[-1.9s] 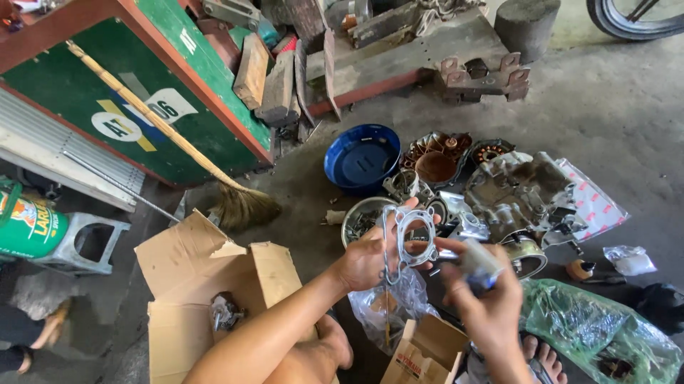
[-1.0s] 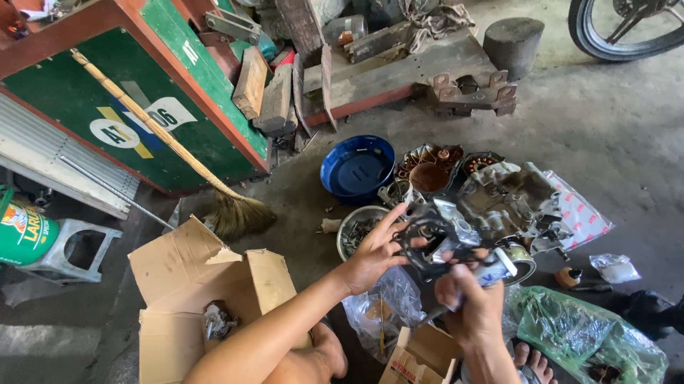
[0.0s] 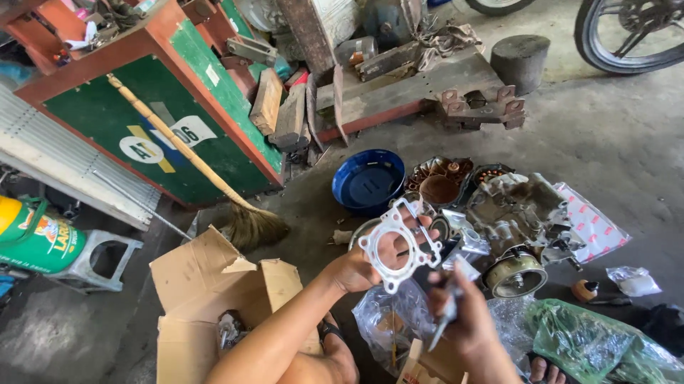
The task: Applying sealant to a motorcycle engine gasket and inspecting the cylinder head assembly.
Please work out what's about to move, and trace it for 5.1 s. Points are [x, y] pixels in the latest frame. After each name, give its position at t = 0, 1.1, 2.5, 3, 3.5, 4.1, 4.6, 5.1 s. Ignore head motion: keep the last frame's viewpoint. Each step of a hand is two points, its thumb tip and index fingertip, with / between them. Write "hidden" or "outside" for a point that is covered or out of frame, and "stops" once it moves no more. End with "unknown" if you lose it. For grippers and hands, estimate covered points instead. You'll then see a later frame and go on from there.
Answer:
metal cylinder head gasket: [398, 247] [406, 267] [410, 280] [409, 275] [406, 268] [400, 253] [391, 242] [386, 237]
silver sealant tube: [450, 302] [525, 285] [504, 292] [504, 291] [501, 291] [496, 289] [493, 289] [490, 288]
left hand: [374, 279]/[418, 205] [365, 287]/[432, 219] [373, 309]/[435, 223] [370, 303]/[430, 218] [372, 295]/[423, 211] [365, 283]/[414, 201] [360, 272]/[402, 190] [355, 263]/[395, 186]
right hand: [456, 268]/[437, 280] [503, 274]/[521, 269] [486, 278]/[505, 270] [487, 276]/[507, 269] [483, 279]/[501, 270] [479, 278]/[495, 270] [476, 278]/[491, 269] [472, 280]/[488, 270]

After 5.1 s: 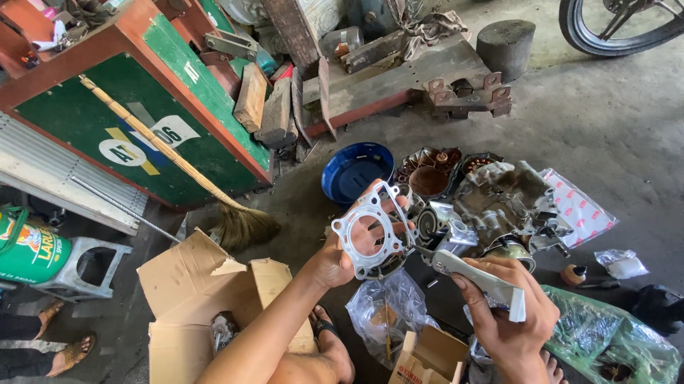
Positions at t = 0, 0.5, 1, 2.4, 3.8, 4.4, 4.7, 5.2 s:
metal cylinder head gasket: [372, 233] [373, 232] [383, 239] [391, 251] [409, 272] [406, 266] [407, 268] [409, 272]
silver sealant tube: [478, 279] [473, 283] [474, 284] [483, 286] [486, 290] [491, 287] [495, 285] [490, 291]
left hand: [339, 261]/[381, 180] [342, 262]/[381, 180] [354, 272]/[392, 185] [360, 285]/[404, 196] [379, 304]/[424, 218] [372, 299]/[418, 212] [374, 302]/[421, 213] [378, 304]/[422, 216]
right hand: [460, 272]/[476, 262] [455, 279]/[470, 265] [457, 278]/[471, 268] [464, 275]/[478, 268] [466, 279]/[485, 268] [470, 274]/[486, 268] [474, 271]/[492, 264] [469, 281]/[489, 270]

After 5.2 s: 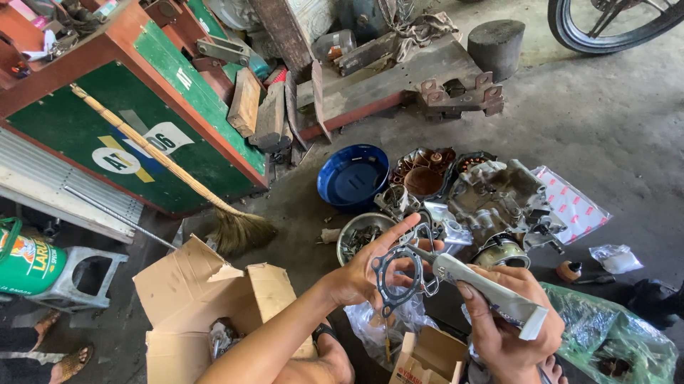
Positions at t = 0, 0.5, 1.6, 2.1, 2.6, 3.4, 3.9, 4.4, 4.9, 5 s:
metal cylinder head gasket: [405, 272] [407, 276] [410, 271] [410, 275] [410, 275] [406, 258] [402, 251] [394, 245] [388, 238] [387, 238]
silver sealant tube: [486, 289] [479, 296] [464, 310] [474, 303] [473, 307] [467, 306] [462, 305] [459, 306] stops
left hand: [374, 305]/[417, 216] [380, 306]/[421, 217] [382, 298]/[420, 214] [388, 305]/[425, 216] [386, 302]/[422, 215] [375, 290]/[416, 208] [366, 277]/[410, 201] [358, 264]/[400, 194] [354, 261]/[391, 188] [352, 261]/[388, 187]
right hand: [465, 279]/[484, 268] [458, 284]/[477, 275] [442, 304]/[458, 288] [452, 294]/[467, 280] [449, 300]/[464, 286] [444, 298]/[457, 282] [438, 299]/[454, 283] [437, 301]/[451, 286] stops

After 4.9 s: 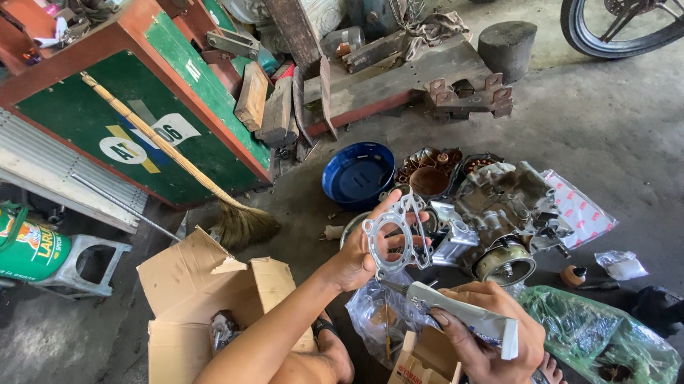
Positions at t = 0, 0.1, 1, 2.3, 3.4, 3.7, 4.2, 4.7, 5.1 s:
metal cylinder head gasket: [395, 239] [394, 239] [392, 240] [390, 245] [389, 250] [391, 254] [391, 258] [392, 254] [389, 250]
silver sealant tube: [461, 314] [461, 312] [472, 308] [483, 292] [494, 302] [495, 306] [489, 309] [479, 310] [471, 313]
left hand: [361, 260]/[399, 189] [360, 260]/[396, 188] [361, 264]/[396, 187] [355, 273]/[397, 187] [350, 280]/[403, 193] [346, 286]/[408, 196] [347, 290]/[412, 199] [346, 284]/[409, 196] [347, 279]/[404, 193]
right hand: [440, 308]/[456, 293] [441, 306]/[457, 291] [451, 300]/[465, 285] [465, 281]/[480, 276] [472, 291]/[488, 281] [472, 296]/[488, 284] [466, 299]/[486, 287] [457, 298]/[476, 287] [450, 302]/[468, 291]

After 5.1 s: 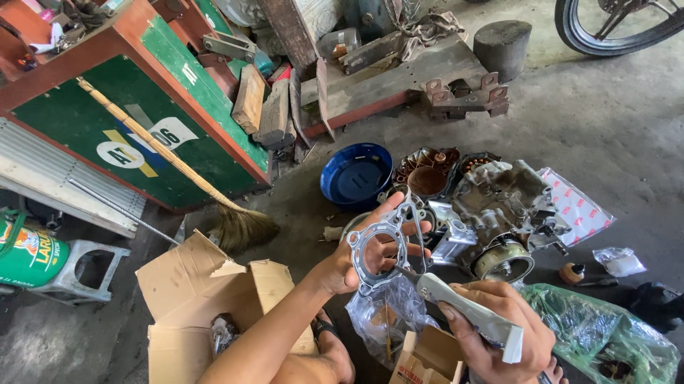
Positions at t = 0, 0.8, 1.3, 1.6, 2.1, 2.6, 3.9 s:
metal cylinder head gasket: [386, 250] [392, 250] [401, 256] [406, 261] [409, 270] [407, 274] [373, 240]
silver sealant tube: [468, 311] [458, 321] [463, 323] [468, 321] [479, 314] [485, 306] [528, 285]
left hand: [343, 279]/[401, 193] [351, 279]/[403, 192] [365, 285]/[413, 200] [368, 289]/[415, 204] [373, 299]/[423, 209] [371, 303]/[424, 213] [329, 248]/[396, 192]
right hand: [447, 301]/[465, 290] [438, 320]/[452, 300] [439, 318]/[456, 303] [447, 316]/[462, 299] [455, 305]/[475, 295] [464, 294]/[481, 284] [543, 277]/[528, 275]

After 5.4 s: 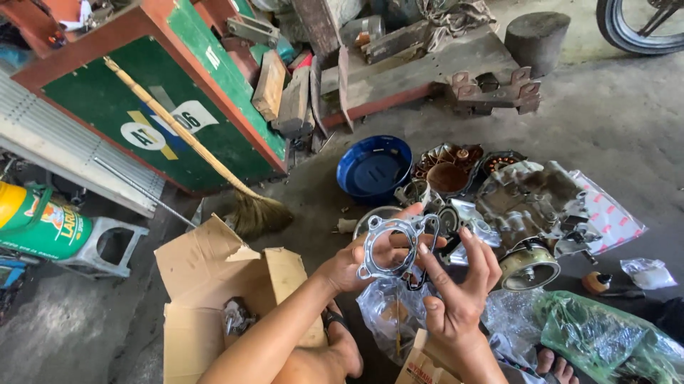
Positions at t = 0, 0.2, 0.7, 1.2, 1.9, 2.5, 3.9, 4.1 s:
metal cylinder head gasket: [397, 249] [401, 250] [400, 247] [398, 246] [396, 240] [403, 239] [417, 255] [419, 254]
left hand: [356, 250]/[421, 206] [359, 255]/[424, 207] [362, 256]/[422, 201] [359, 255]/[418, 197] [360, 259]/[410, 189] [370, 267]/[411, 194] [383, 269]/[425, 215] [394, 269]/[423, 214]
right hand: [427, 296]/[424, 249] [425, 295]/[422, 246] [420, 297]/[413, 258] [429, 313]/[425, 291] [405, 331]/[406, 306] [397, 337]/[398, 316] [401, 336]/[416, 276] [401, 333]/[416, 265]

